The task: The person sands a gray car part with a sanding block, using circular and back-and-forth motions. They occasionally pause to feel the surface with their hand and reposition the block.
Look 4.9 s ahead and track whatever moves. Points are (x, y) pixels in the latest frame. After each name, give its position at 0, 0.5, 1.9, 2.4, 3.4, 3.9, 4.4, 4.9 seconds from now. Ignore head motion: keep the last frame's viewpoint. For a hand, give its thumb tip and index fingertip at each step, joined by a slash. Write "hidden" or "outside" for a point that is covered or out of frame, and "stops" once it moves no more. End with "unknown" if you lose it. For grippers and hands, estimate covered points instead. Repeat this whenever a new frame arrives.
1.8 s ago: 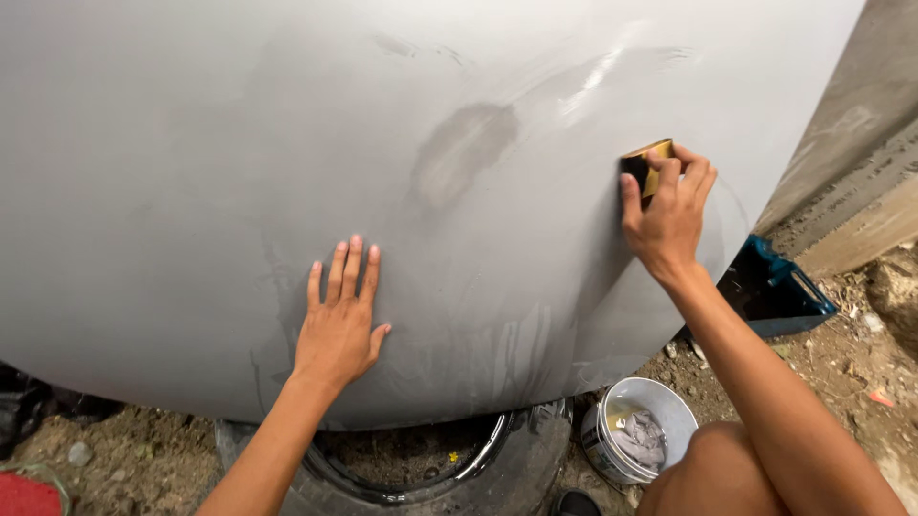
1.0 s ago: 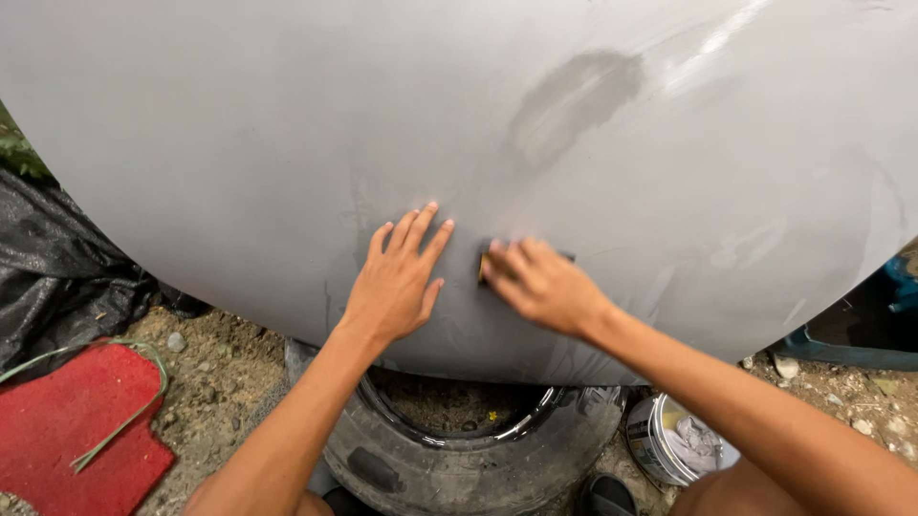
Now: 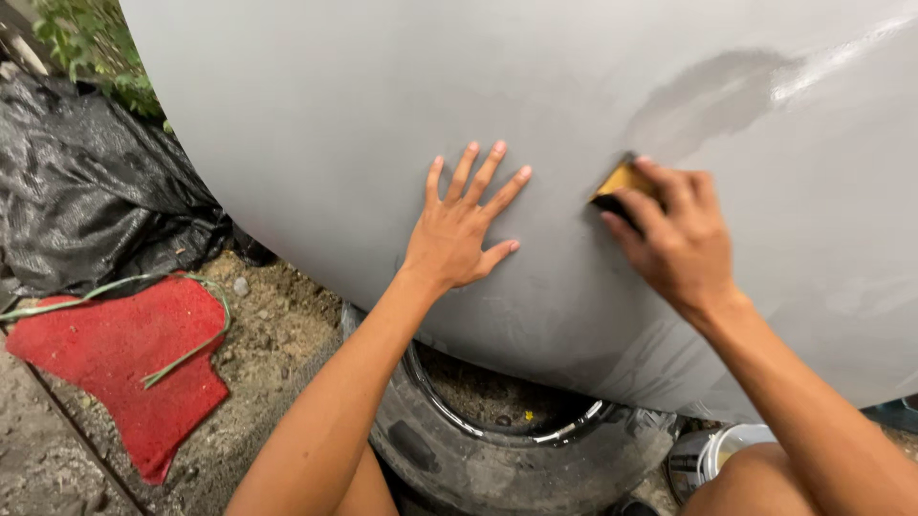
yellow and black sanding block: (625, 188) (564, 306) (666, 187) (693, 176) (732, 148) (721, 150) (756, 147) (703, 173)
left hand: (517, 247)/(528, 173) (483, 244)/(515, 181) (486, 250)/(509, 182) (488, 253)/(509, 182) (491, 254)/(508, 181) stops
right hand: (609, 218)/(617, 192) (557, 335)/(545, 317) (656, 210)/(671, 187) (700, 194)/(710, 165) (714, 184)/(723, 155) (703, 188)/(714, 160) (714, 192)/(733, 163) (705, 192)/(719, 159)

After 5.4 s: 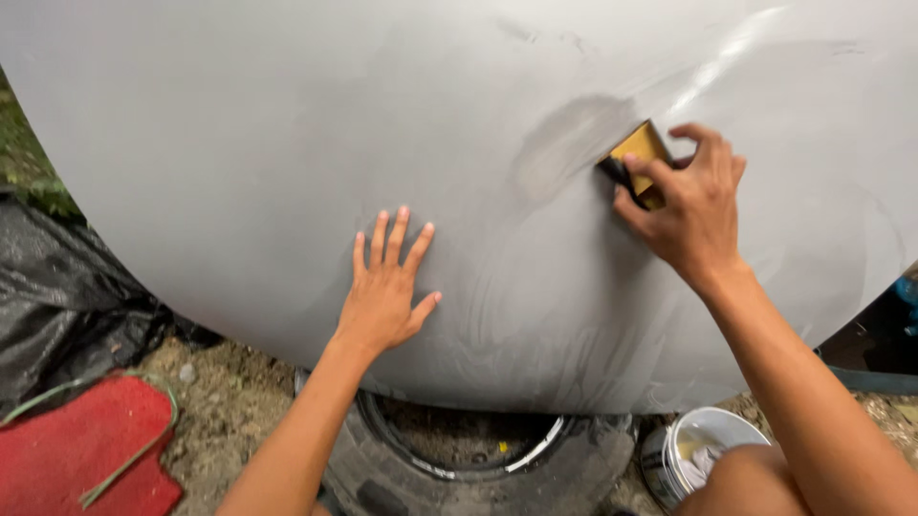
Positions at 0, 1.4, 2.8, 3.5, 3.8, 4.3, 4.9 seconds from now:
yellow and black sanding block: (638, 161) (627, 159) (569, 191) (553, 193) (559, 107) (663, 70) (693, 74)
left hand: (436, 295)/(427, 225) (448, 299)/(433, 230) stops
right hand: (609, 203)/(618, 180) (595, 201)/(607, 186) (578, 210)/(582, 189) (551, 218)/(554, 195) (552, 149)/(565, 127) (625, 111)/(642, 87) (675, 115)/(688, 91)

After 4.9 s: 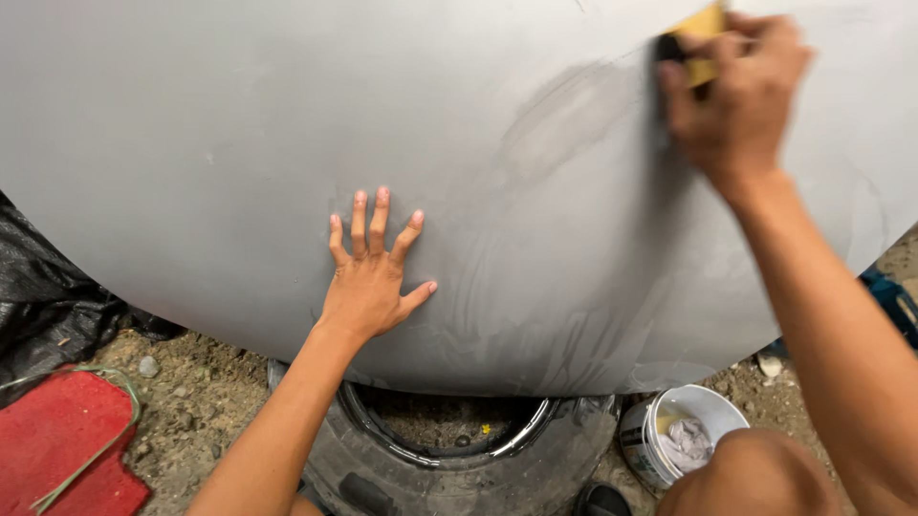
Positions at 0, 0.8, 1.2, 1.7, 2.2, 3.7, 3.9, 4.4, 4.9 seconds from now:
yellow and black sanding block: (693, 46) (638, 59) (495, 211) (572, 176) (637, 120) (665, 39) (537, 119) (588, 102) (656, 74)
left hand: (433, 286)/(417, 213) (434, 285)/(404, 205) stops
right hand: (672, 90)/(687, 64) (614, 98)/(636, 77) (506, 216)/(515, 196) (584, 180)/(597, 166) (584, 167)/(595, 156) (633, 83)/(656, 69) (537, 137)/(552, 106) (556, 145)/(565, 123) (620, 111)/(644, 93)

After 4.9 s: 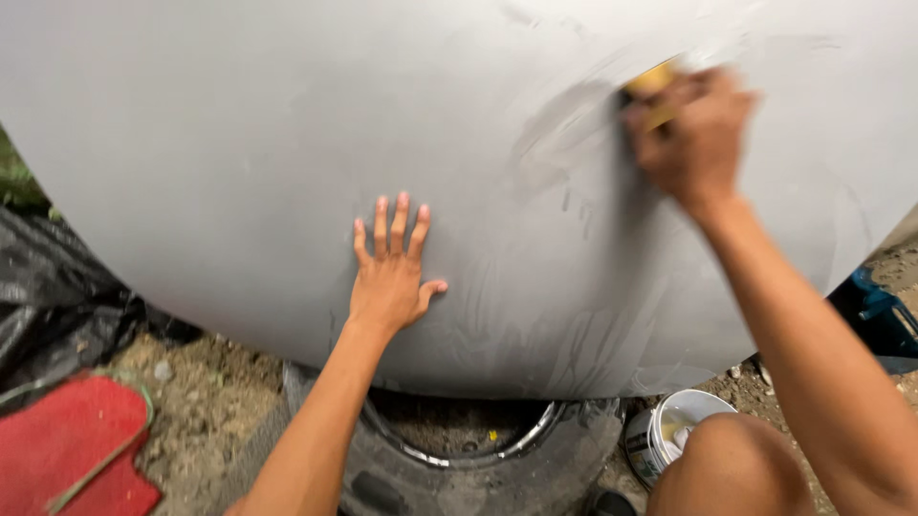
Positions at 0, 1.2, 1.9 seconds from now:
yellow and black sanding block: (651, 93) (753, 180) (742, 182)
left hand: (447, 287)/(423, 210) (570, 192)/(547, 162) (614, 189)/(595, 112)
right hand: (620, 126)/(640, 110) (723, 192)/(758, 184) (711, 189)/(746, 186)

